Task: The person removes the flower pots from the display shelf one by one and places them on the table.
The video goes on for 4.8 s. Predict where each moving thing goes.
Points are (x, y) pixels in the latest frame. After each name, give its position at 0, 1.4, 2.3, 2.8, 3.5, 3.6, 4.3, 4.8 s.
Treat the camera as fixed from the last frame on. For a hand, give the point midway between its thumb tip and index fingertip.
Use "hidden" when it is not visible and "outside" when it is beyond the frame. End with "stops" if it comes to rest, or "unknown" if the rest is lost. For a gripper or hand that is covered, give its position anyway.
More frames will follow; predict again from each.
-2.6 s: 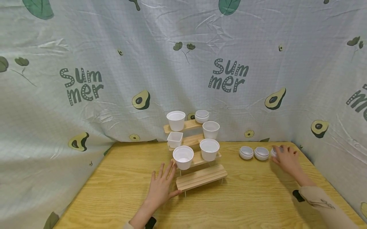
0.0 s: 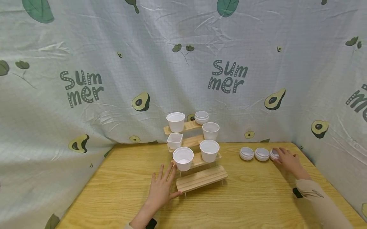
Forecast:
right hand: (271, 155) (270, 159) (256, 164) (244, 165) (231, 164) (228, 163) (215, 159) (207, 155)

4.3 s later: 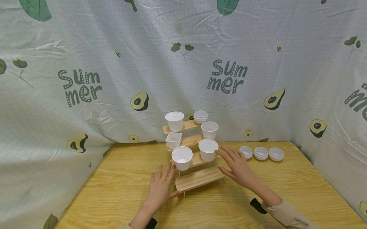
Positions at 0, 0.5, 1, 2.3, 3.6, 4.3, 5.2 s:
white tapered pot with rim: (208, 151) (208, 151) (208, 151) (207, 150) (210, 153) (215, 158) (227, 163)
right hand: (214, 159) (206, 155) (201, 151) (197, 149) (201, 154) (205, 158) (217, 163)

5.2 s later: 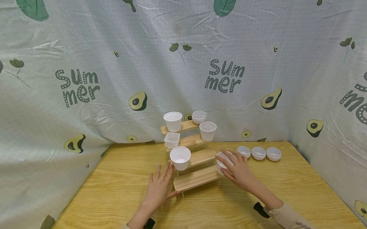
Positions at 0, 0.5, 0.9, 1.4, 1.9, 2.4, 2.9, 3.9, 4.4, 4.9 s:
white tapered pot with rim: (225, 163) (230, 164) (235, 163) (240, 164) (243, 163) (245, 162) stops
right hand: (215, 163) (220, 164) (226, 162) (231, 162) (234, 160) (237, 159) (237, 159) (237, 158) (236, 158) (234, 159)

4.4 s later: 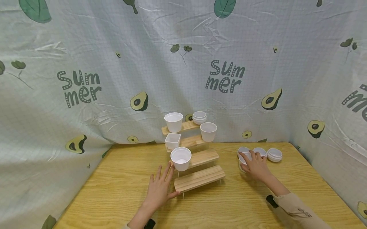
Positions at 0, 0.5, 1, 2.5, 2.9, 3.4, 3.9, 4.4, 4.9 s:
right hand: (237, 159) (234, 159) (229, 160) (194, 160) (186, 158) (177, 157) (173, 156) stops

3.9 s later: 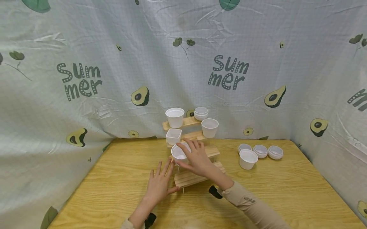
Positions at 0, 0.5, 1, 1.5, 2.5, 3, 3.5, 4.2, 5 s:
white tapered pot with rim: (181, 155) (181, 154) (182, 155) (182, 155) (189, 159) (196, 161) (203, 163) (214, 166) (232, 168)
right hand: (174, 153) (173, 153) (173, 153) (174, 154) (181, 159) (188, 160) (195, 163) (206, 166) (223, 166)

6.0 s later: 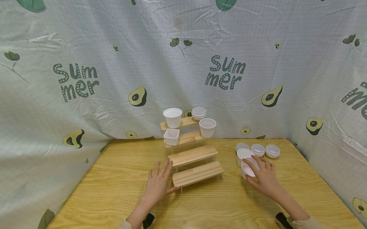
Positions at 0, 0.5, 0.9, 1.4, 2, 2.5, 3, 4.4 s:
white tapered pot with rim: (250, 169) (259, 168) (264, 166) (267, 162) (265, 159) stops
right hand: (242, 167) (252, 167) (257, 163) (260, 159) (257, 156) (256, 157) (255, 158) (248, 156)

